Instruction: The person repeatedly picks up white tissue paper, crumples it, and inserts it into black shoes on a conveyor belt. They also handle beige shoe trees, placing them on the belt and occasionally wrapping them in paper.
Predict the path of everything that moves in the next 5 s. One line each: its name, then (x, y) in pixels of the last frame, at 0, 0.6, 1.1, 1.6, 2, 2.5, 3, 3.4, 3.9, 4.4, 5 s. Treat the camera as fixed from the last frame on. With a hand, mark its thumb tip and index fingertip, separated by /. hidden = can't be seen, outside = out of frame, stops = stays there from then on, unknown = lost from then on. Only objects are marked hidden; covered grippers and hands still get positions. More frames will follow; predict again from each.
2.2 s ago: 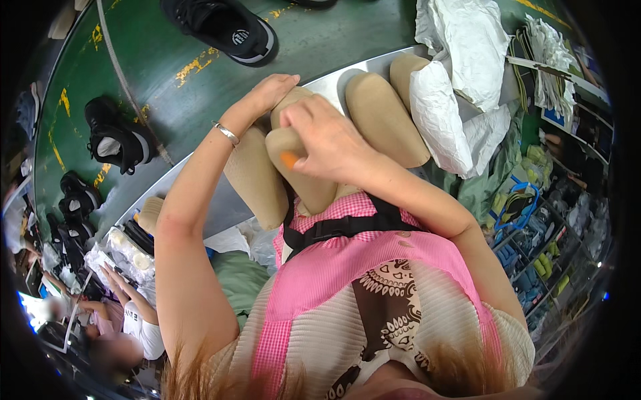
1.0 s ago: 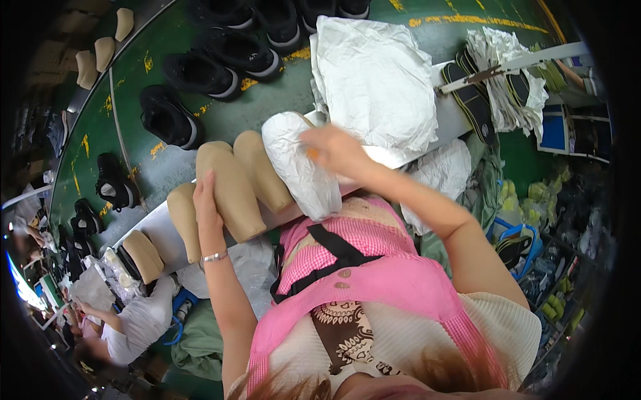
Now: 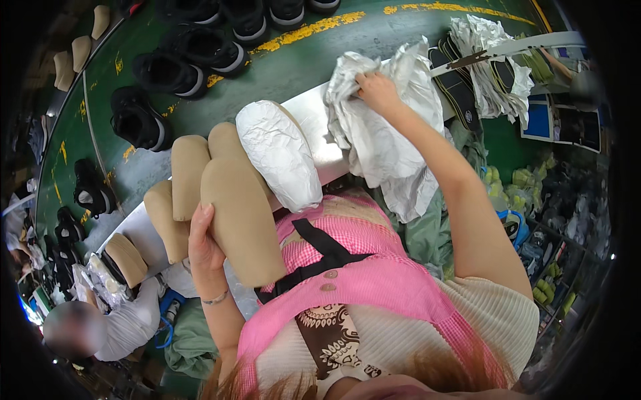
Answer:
beige shoe tree: (242, 220) (250, 150) hidden hidden hidden hidden (218, 149) (225, 165) (177, 168) (187, 171) (193, 156)
white tissue paper sheet: (386, 115) (381, 143) (194, 179) (254, 176) (223, 200) (233, 203) (200, 200) (204, 236) (152, 230) (157, 228) (171, 196)
left hand: (204, 206)/(217, 187) (204, 163)/(210, 128) (188, 112)/(193, 89) (251, 157)/(267, 135) (223, 142)/(235, 118) (158, 144)/(169, 123) (134, 163)/(155, 109) (137, 172)/(165, 116) (112, 172)/(134, 115) (104, 202)/(116, 140) (161, 225)/(163, 154)
right hand: (360, 90)/(358, 81) (407, 63)/(395, 55) outside (317, 96)/(298, 52) (238, 127)/(231, 47) (245, 112)/(257, 40) (205, 128)/(205, 66) (223, 118)/(219, 123) (238, 217)/(228, 118) (263, 154)/(248, 122) (309, 115)/(275, 121)

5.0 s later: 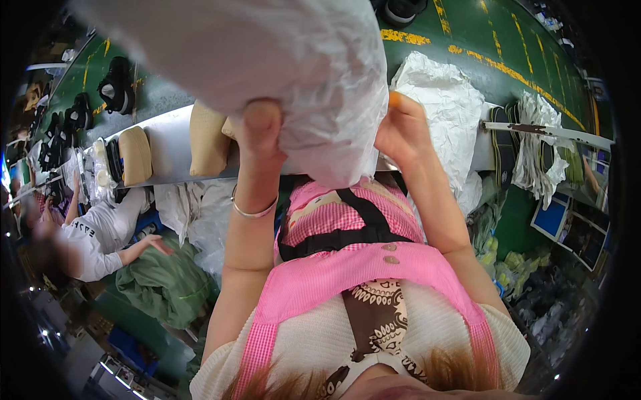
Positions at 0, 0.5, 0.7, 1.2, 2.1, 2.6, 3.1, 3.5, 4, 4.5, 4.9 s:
beige shoe tree: (280, 70) (332, 88) (358, 68) (281, 58) (196, 46) (176, 60) (166, 56) (159, 57) (162, 59) (166, 68) (177, 67)
white tissue paper sheet: (280, 70) (332, 88) (358, 68) (281, 58) (193, 46) (175, 61) (166, 56) (159, 57) (162, 59) (166, 68) (177, 67)
black sneaker: (190, 42) (190, 42) (190, 42) (190, 42) (166, 45) (173, 61) (173, 59) (172, 62) (170, 64) (166, 65) (177, 66)
left hand: (220, 111)/(254, 52) (278, 41)/(310, 31) (301, 62)/(343, 59) (242, 80)/(274, 63) (204, 56)/(196, 60) (190, 58)/(192, 47) (196, 45)/(197, 40) (192, 49)/(195, 43) (189, 66)/(190, 47) (174, 55)/(176, 50) (196, 73)/(176, 67)
right hand: (392, 94)/(362, 83) (381, 63)/(352, 70) (400, 50)/(374, 51) (318, 99)/(341, 52) (238, 65)/(256, 41) (220, 64)/(230, 45) (196, 52)/(219, 39) (189, 54)/(210, 31) (196, 67)/(202, 46) (189, 79)/(193, 51) (207, 64)/(197, 41)

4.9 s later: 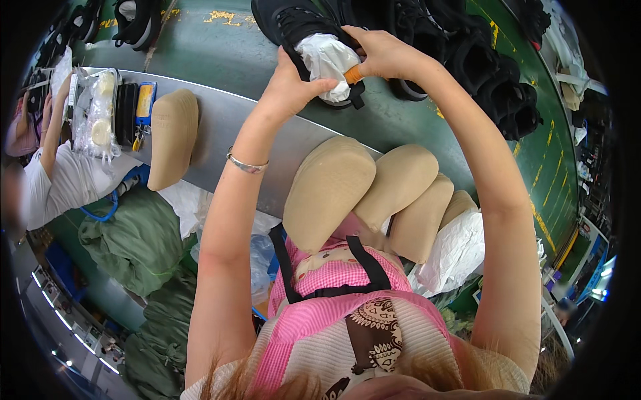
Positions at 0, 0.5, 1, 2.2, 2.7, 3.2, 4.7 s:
beige shoe tree: (324, 62) (309, 44) (293, 54) (257, 6) (257, 6) hidden hidden
white tissue paper sheet: (324, 62) (308, 44) (291, 53) (266, 10) stops
black sneaker: (309, 48) (306, 49) (294, 50) (271, 7) stops
beige shoe tree: (327, 192) (327, 192) (327, 192) (327, 192) (327, 192) (320, 206) (353, 246)
black sneaker: (371, 18) (371, 18) (371, 18) (354, 10) (443, 121) (446, 108) (446, 108)
black sneaker: hidden hidden (407, 39) (407, 39) (478, 156) (479, 149) (479, 149)
black sneaker: hidden hidden hidden (438, 56) (501, 145) (521, 166) (521, 166)
left hand: (334, 82)/(294, 39) (314, 57)/(275, 48) (299, 71)/(281, 66) (380, 44)/(353, 33) (461, 142)/(455, 118) (333, 141)/(338, 140) (371, 195)/(345, 181)
right hand: (352, 80)/(346, 29) (322, 55)/(336, 35) (303, 57)/(301, 18) (442, 77)/(450, 77) (503, 167)/(509, 159) (334, 171)/(345, 149) (466, 238)/(480, 220)

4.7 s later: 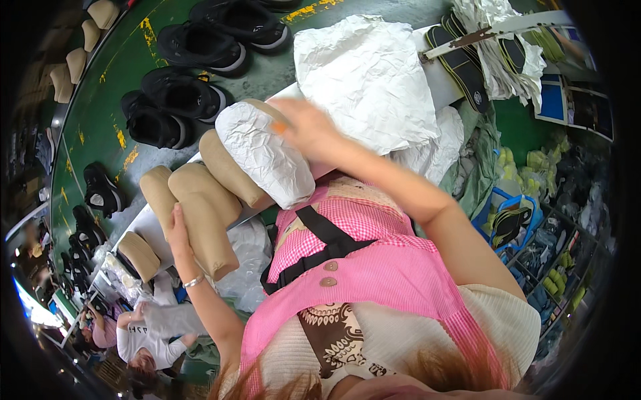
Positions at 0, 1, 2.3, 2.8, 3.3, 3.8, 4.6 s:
beige shoe tree: (208, 235) (241, 53) hidden hidden (241, 127) (192, 113) (168, 136)
white tissue paper sheet: (366, 82) (315, 156) (262, 126) (287, 93) (280, 132) (233, 111) (207, 99)
left hand: (176, 205)/(181, 206) (211, 49)/(221, 37) (222, 113)/(231, 99) (135, 126)/(137, 108) (180, 94)/(203, 63) (144, 116)/(162, 79) (175, 151)/(167, 105)
right hand: (273, 131)/(263, 102) (347, 120)/(293, 72) (236, 112)/outside (290, 67)/outside (275, 57)/(247, 56) (272, 110)/(261, 64) (326, 91)/(265, 82)

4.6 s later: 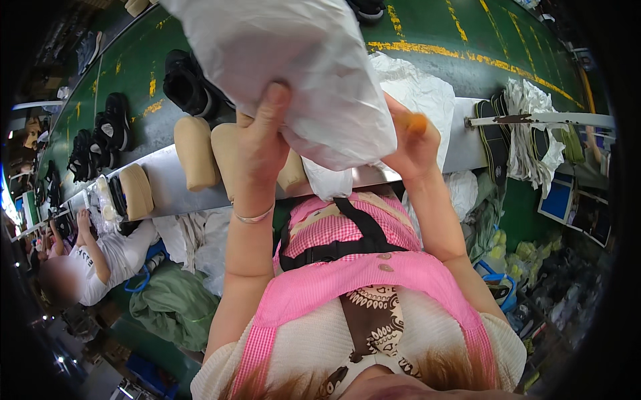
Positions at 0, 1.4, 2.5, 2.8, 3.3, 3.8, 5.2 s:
beige shoe tree: (295, 75) (264, 120) (164, 102) (170, 94) (167, 95) (175, 96) (165, 97)
white tissue paper sheet: (295, 75) (264, 120) (164, 102) (170, 94) (167, 95) (175, 96) (165, 97)
black sneaker: (187, 85) (187, 85) (175, 82) (182, 88) (178, 91) (176, 92) (181, 101)
left hand: (275, 93)/(276, 59) (217, 73)/(226, 76) (169, 95)/(166, 84) (167, 95)/(164, 84) (167, 105)/(162, 87) (163, 103)/(156, 92) (172, 110)/(164, 111)
right hand: (397, 108)/(352, 83) (283, 144)/(287, 92) (172, 108)/(173, 79) (177, 101)/(178, 75) (167, 102)/(179, 74) (165, 110)/(174, 85) (168, 99)/(158, 73)

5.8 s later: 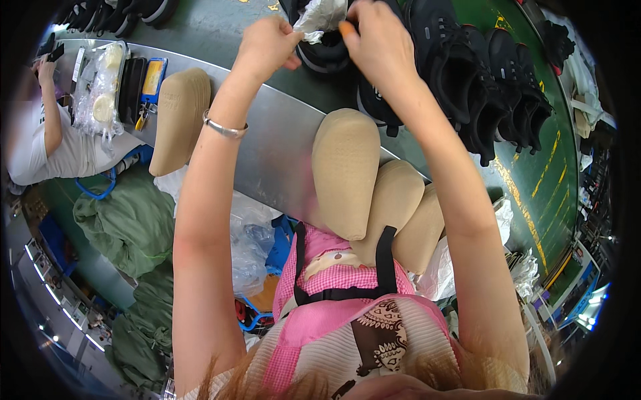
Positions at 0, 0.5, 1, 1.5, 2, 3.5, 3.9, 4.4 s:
beige shoe tree: (320, 17) (324, 18) (306, 9) outside hidden hidden (457, 87) (457, 87)
white tissue paper sheet: (320, 17) (324, 18) (306, 9) outside outside hidden (457, 87) (457, 87)
black sneaker: (320, 30) (322, 25) (302, 2) (295, 5) (296, 3) (458, 72) (483, 109) (483, 109)
left hand: (304, 33)/(291, 40) (304, 27)/(295, 28) (300, 29)/(274, 16) (283, 8)/(269, 4) outside (429, 66)/(455, 45) (424, 53)/(432, 32) (404, 169)/(385, 171)
right hand: (339, 32)/(351, 18) (309, 58)/(316, 53) (314, 22)/outside (306, 1)/outside (288, 7)/outside (435, 73)/(455, 65) (454, 105)/(475, 92) (405, 181)/(421, 176)

